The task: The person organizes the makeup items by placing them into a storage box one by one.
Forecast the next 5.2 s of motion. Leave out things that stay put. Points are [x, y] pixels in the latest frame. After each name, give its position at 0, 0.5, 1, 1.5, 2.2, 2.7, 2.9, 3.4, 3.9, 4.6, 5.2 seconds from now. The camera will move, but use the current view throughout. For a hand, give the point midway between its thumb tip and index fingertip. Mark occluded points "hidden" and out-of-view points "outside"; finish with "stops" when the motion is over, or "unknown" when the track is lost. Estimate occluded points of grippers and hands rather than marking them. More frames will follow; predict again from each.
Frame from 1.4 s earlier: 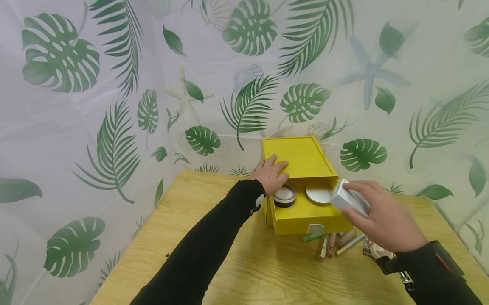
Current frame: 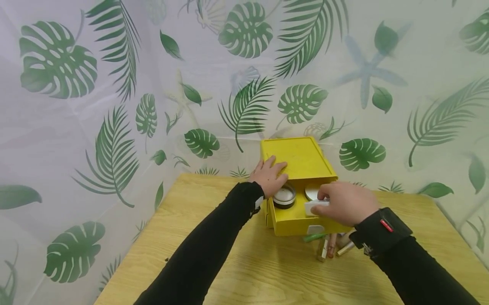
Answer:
white square compact case: [317, 208] [312, 201] [311, 202] [310, 204] [318, 196] [318, 196] [318, 196] [318, 196] [318, 196] hidden hidden
yellow drawer with white handle: [313, 222] [313, 222] [313, 222] [313, 222] [313, 222] [313, 222] [312, 222] [311, 214] [305, 201] [302, 186] [302, 185]
right hand: [317, 202] [313, 198] [314, 199] [314, 198] [321, 203] [314, 222] [309, 225] [307, 220] [303, 206] [298, 194] [297, 191]

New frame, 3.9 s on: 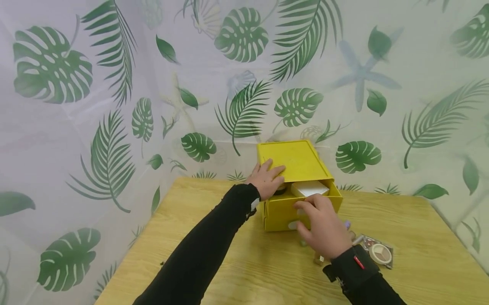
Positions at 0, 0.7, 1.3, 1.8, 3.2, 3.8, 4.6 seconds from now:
yellow drawer with white handle: [302, 203] [299, 189] stops
yellow drawer with white handle: hidden [292, 209] [292, 209] [292, 209] [296, 217] [299, 226] [299, 231]
right hand: [300, 209] [295, 196] [294, 194] [304, 196] [300, 216] [299, 230] [304, 240]

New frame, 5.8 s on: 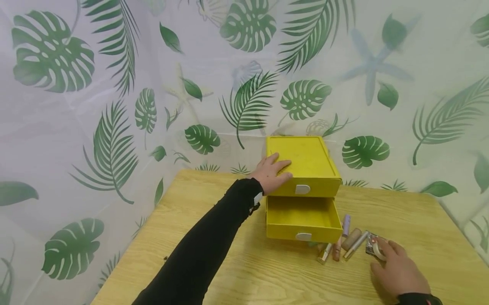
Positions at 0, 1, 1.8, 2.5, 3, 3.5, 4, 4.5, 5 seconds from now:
round cream concealer compact: [380, 250] [380, 248] [353, 222] [324, 217] [317, 218] [314, 219] [313, 219] [314, 219] [319, 220]
right hand: [372, 241] [371, 239] [347, 213] [320, 210] [315, 211] [313, 213] [313, 212] [313, 211] [319, 208]

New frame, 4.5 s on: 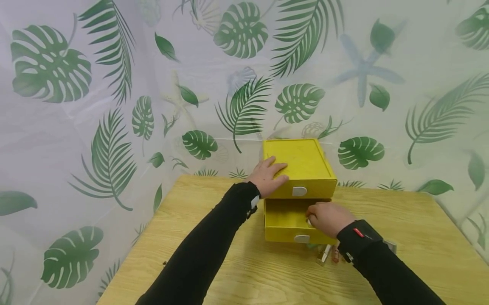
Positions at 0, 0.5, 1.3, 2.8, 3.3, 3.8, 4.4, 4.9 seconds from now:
small clear compact with red pattern: [371, 241] [371, 241] [371, 241] [369, 245] [365, 225] [334, 213] [299, 220] [303, 220]
right hand: [310, 212] [315, 209] [363, 225] [364, 238] [357, 217] [330, 210] [302, 213] [305, 213]

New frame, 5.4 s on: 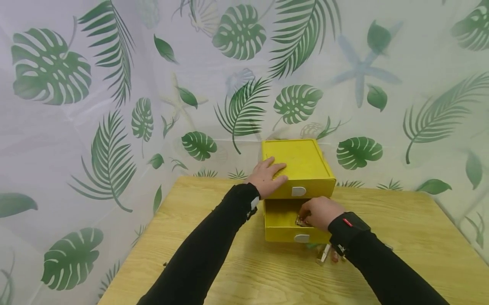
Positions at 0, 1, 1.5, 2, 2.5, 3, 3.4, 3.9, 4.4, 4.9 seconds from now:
brown eyeshadow palette: [368, 251] [368, 251] [368, 251] [368, 251] [369, 246] [367, 248] [367, 253] [366, 236] [325, 216] [286, 219]
right hand: [305, 213] [310, 211] [337, 210] [361, 233] [363, 240] [361, 241] [361, 246] [355, 230] [320, 212] [286, 213]

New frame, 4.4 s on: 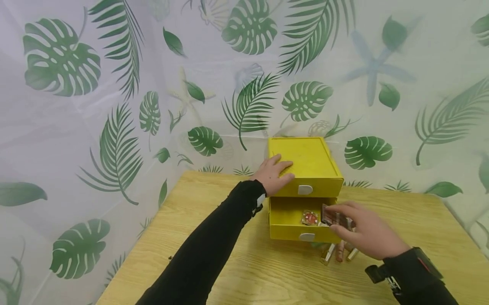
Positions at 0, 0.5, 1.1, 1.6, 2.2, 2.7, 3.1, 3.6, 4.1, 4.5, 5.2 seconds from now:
yellow drawer with white handle: [306, 230] [306, 230] [306, 230] [306, 230] [306, 230] [306, 230] [306, 230] [304, 232] [304, 226] [304, 220] [301, 209]
brown eyeshadow palette: [335, 217] [294, 218] [286, 216] [284, 217] [281, 217] [280, 218] [282, 214] [282, 214] [282, 214] [282, 214] hidden
right hand: [327, 212] [292, 212] [287, 211] [286, 212] [287, 214] [287, 205] [303, 222] [305, 233] [304, 226] [303, 220] [300, 208]

